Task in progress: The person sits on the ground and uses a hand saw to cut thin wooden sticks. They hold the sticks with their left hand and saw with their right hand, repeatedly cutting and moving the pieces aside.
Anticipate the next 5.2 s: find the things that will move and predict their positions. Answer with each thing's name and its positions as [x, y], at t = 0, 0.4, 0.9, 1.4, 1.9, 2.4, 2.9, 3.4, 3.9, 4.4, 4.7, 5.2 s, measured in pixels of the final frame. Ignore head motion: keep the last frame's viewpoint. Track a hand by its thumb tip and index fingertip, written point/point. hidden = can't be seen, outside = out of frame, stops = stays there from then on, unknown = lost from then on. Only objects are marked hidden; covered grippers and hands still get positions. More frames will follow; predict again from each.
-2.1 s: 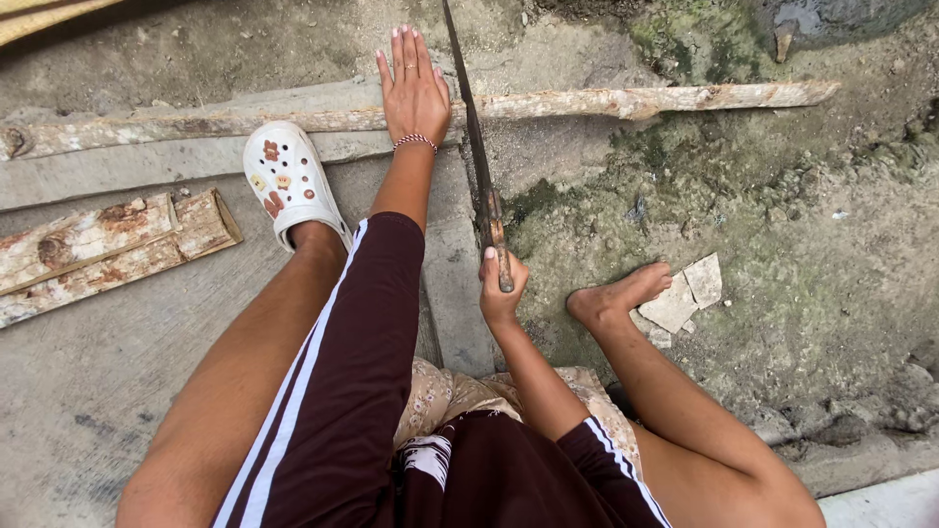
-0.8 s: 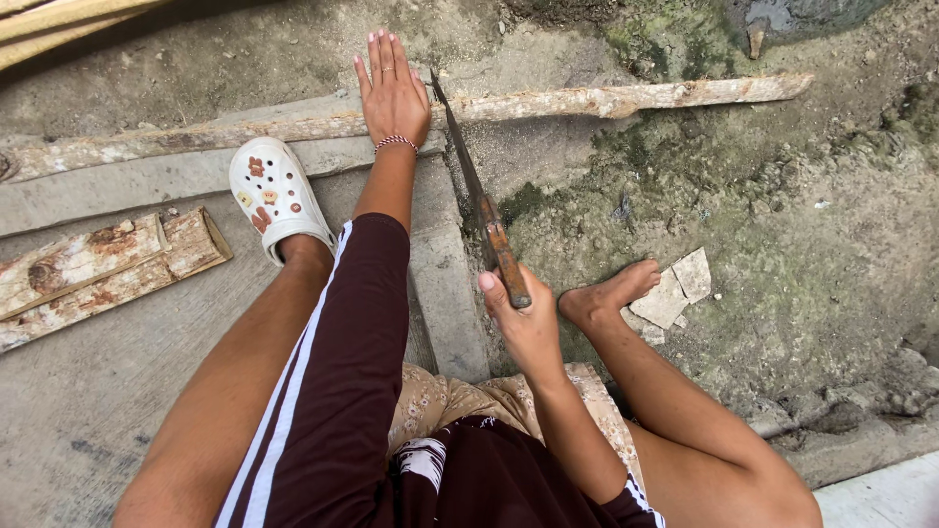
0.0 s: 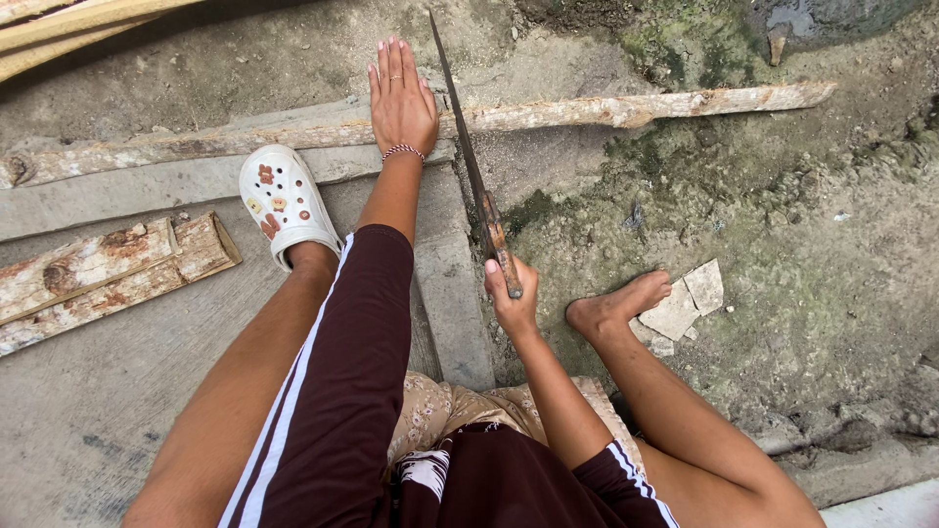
hand saw with wooden handle: [475, 176] [481, 179] [469, 191] [479, 192] [490, 232] [516, 212] [518, 226] [526, 238] [510, 240] [514, 264] [519, 266] [486, 200]
long bark-covered wood strip: [293, 136] [292, 132] [292, 131] [291, 121] [295, 132] [280, 114] [270, 127] [266, 133] [241, 135] [202, 142] [190, 135] [196, 132]
left hand: [420, 82]/[398, 40] [420, 80]/[397, 38] [421, 78]/[398, 35] [418, 77]/[395, 36] [422, 65]/[396, 23] [437, 115]/[436, 84] [434, 135]/[428, 111] [434, 138]/[438, 132] [419, 145]/[423, 142] [417, 154]/[422, 137] [427, 148]/[426, 132] [431, 126]/[430, 119]
right hand: [487, 259]/[490, 279] [497, 261]/[494, 284] [481, 289]/[482, 312] [501, 297]/[500, 322] [508, 315]/[507, 335] [524, 305]/[522, 327] [521, 308]/[520, 332] [524, 310]/[524, 336] [515, 327]/[517, 353] [530, 340]/[530, 363] [540, 336]/[532, 360] [538, 281]/[524, 311]

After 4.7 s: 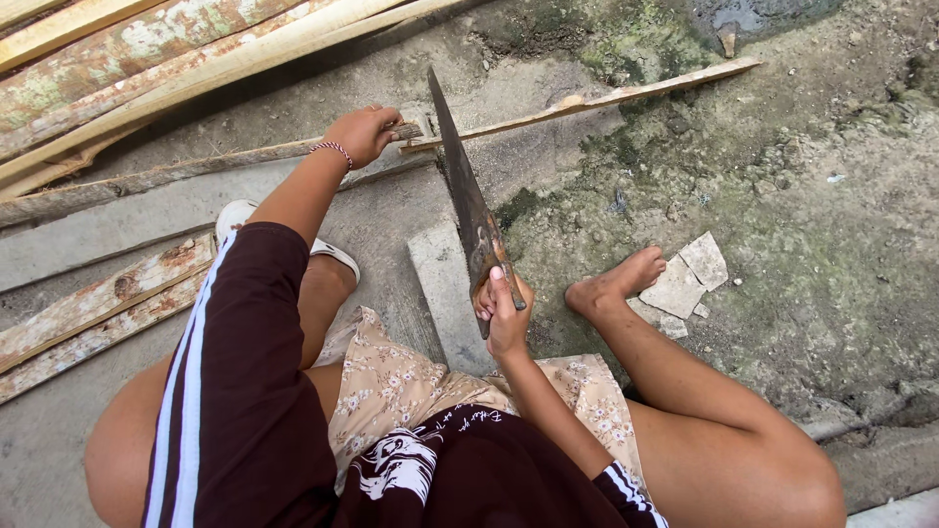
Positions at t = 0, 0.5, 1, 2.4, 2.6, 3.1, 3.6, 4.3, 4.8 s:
hand saw with wooden handle: [469, 205] [441, 161] [469, 162] [457, 145] [452, 150] [526, 171] [550, 174] [516, 167] [507, 179]
long bark-covered wood strip: [220, 163] [223, 152] [166, 148] [82, 249] [23, 299] [97, 265] stops
short bark-covered wood strip: [584, 104] [584, 104] [584, 104] [584, 104] [584, 104] [584, 104] [506, 1] outside outside
left hand: [397, 136]/[396, 125] [393, 111]/[391, 106] [370, 63]/[352, 56] [305, 221]/[298, 215] [264, 248]/[262, 238] [245, 129]/[245, 110] [400, 106]/[393, 102] [394, 58]/[382, 66] [270, 167]/[272, 200]
right hand: [499, 270]/[496, 298] [500, 232]/[491, 261] [499, 227]/[495, 251] [485, 200]/[479, 208] [480, 203]/[478, 219] [548, 255]/[536, 265] [545, 245]/[538, 248] [521, 225]/[514, 248] [524, 245]/[521, 269]

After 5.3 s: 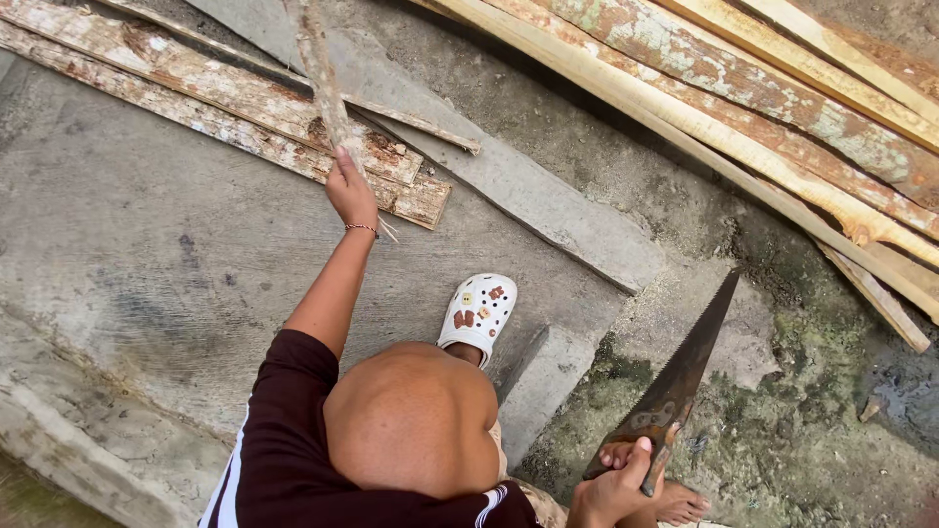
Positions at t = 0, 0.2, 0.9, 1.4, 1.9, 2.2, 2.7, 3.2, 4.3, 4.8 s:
hand saw with wooden handle: [681, 378] [659, 363] [673, 361] [685, 363] [690, 359] [692, 363] [706, 427] [770, 438] [765, 197] [730, 209]
short bark-covered wood strip: [321, 73] [261, 67] [227, 87] stops
long thin tan wooden stick: [675, 135] [675, 135] [675, 135] [675, 135] [698, 47] [772, 16] [662, 107] [608, 182] [566, 194] [489, 162]
left hand: [341, 150]/[353, 152] [303, 139]/[315, 137] [275, 79]/[251, 80] [533, 84]/[540, 70] [545, 80]/[551, 69] [588, 70]/[572, 64] [623, 128]/[589, 123] [609, 188]/[580, 174] [593, 211]/[581, 194] [460, 124]/[456, 113]
right hand: [647, 444]/[645, 444] [630, 429]/[620, 444] [639, 425]/[625, 441] [643, 420]/[632, 435] [646, 420]/[634, 435] [652, 423]/[639, 438] [679, 472]/[652, 479] [698, 486]/[668, 484] [672, 294]/[699, 299] [676, 302]/[700, 314]

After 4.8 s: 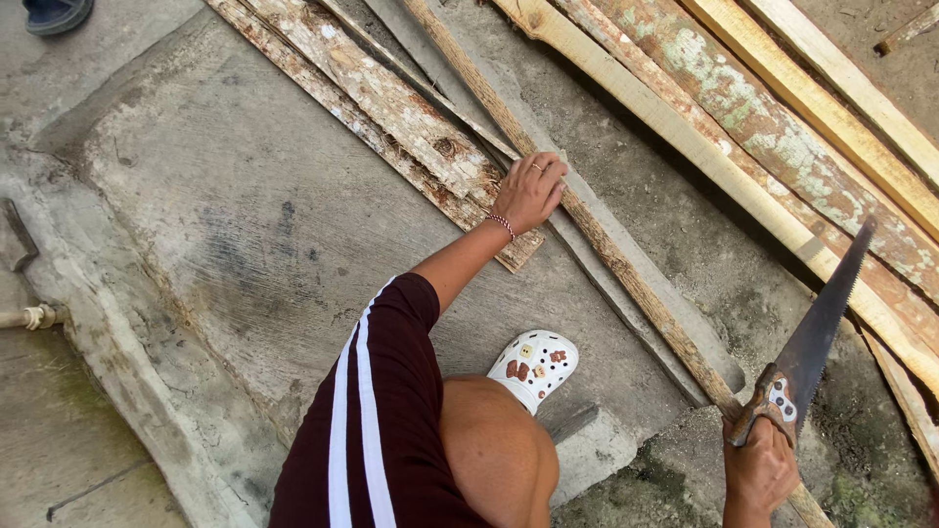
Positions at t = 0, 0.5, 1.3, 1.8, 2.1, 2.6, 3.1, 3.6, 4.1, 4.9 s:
hand saw with wooden handle: [810, 340] [845, 325] [812, 317] [785, 315] [781, 323] [821, 432] [727, 445] [737, 448] [741, 445] [758, 435]
long bark-covered wood strip: [418, 84] [400, 86] [422, 114] stops
long thin tan wooden stick: [594, 235] [600, 239] [600, 239] [627, 287] [626, 301] [632, 308] [711, 385] [718, 383] [706, 365] [710, 354]
left hand: [565, 187]/[564, 176] [513, 176]/[510, 155] [496, 187]/[485, 162] [620, 290]/[641, 290] [648, 325]/[675, 345] [640, 339]/[670, 344] [674, 346]/[688, 349] [714, 375]/[722, 363] [705, 367]/[708, 351] [771, 345]/[748, 336]
right hand: [728, 416]/[752, 437] [760, 407]/[784, 428] [735, 408]/[762, 422] [713, 400]/[739, 408] [708, 406]/[734, 408] [746, 470]/[728, 473] [670, 514]/[649, 506] [679, 507]/[659, 506] [691, 515]/[671, 512] [692, 506]/[669, 504]

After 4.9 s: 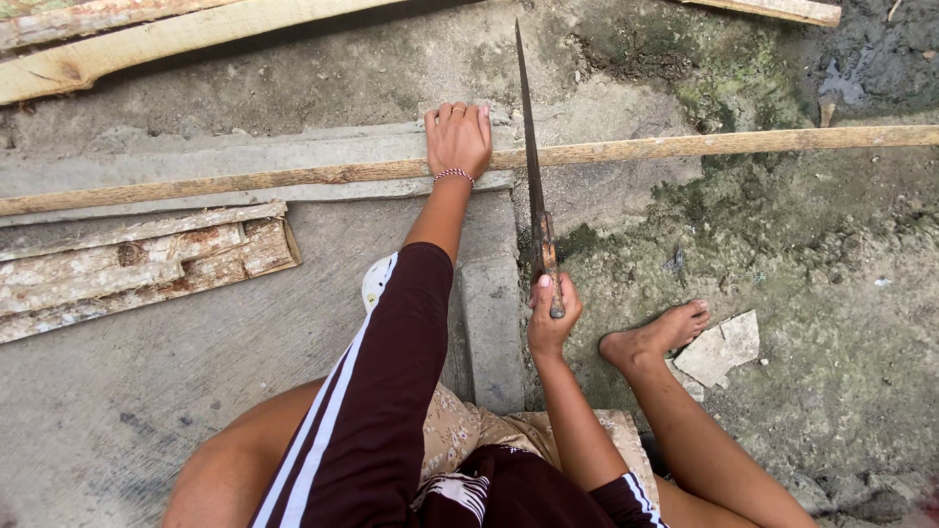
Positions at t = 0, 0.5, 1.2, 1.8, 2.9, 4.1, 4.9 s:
hand saw with wooden handle: [534, 183] [539, 196] [535, 194] [542, 211] [558, 246] [579, 208] [565, 207]
long thin tan wooden stick: [469, 163] [459, 172] [463, 172] [490, 163] [488, 240] [488, 165] [488, 170]
left hand: [486, 110]/[478, 119] [481, 111]/[474, 117] [486, 119]/[475, 121] [462, 133]/[434, 102] outside [525, 115]/[504, 110] [504, 121]/[497, 126]
right hand: [547, 280]/[540, 295] [552, 269]/[545, 286] [556, 260]/[549, 274] [556, 282]/[549, 303] [582, 296]/[573, 307] [587, 284]/[579, 298] [575, 289]/[567, 306]

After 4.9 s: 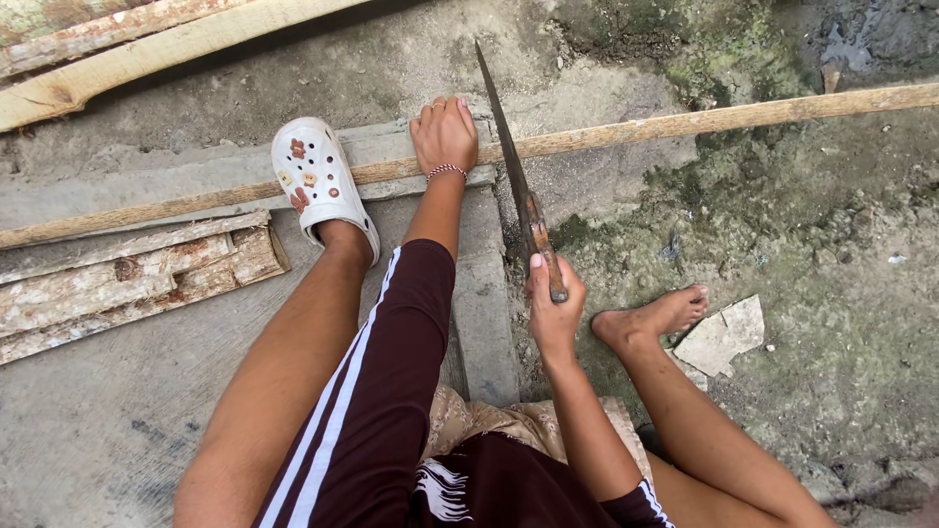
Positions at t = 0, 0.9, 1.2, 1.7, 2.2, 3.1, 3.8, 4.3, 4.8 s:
hand saw with wooden handle: [519, 188] [512, 201] [516, 194] [500, 154] [511, 195] [513, 193] [508, 210] [509, 209] [508, 195]
right hand: [532, 269]/[526, 286] [521, 273]/[518, 290] [523, 256]/[518, 277] [515, 255]/[514, 277] [519, 261]/[512, 279] [524, 278]/[521, 301] [520, 288]/[517, 311] [516, 290]/[512, 314] [514, 282]/[514, 306]

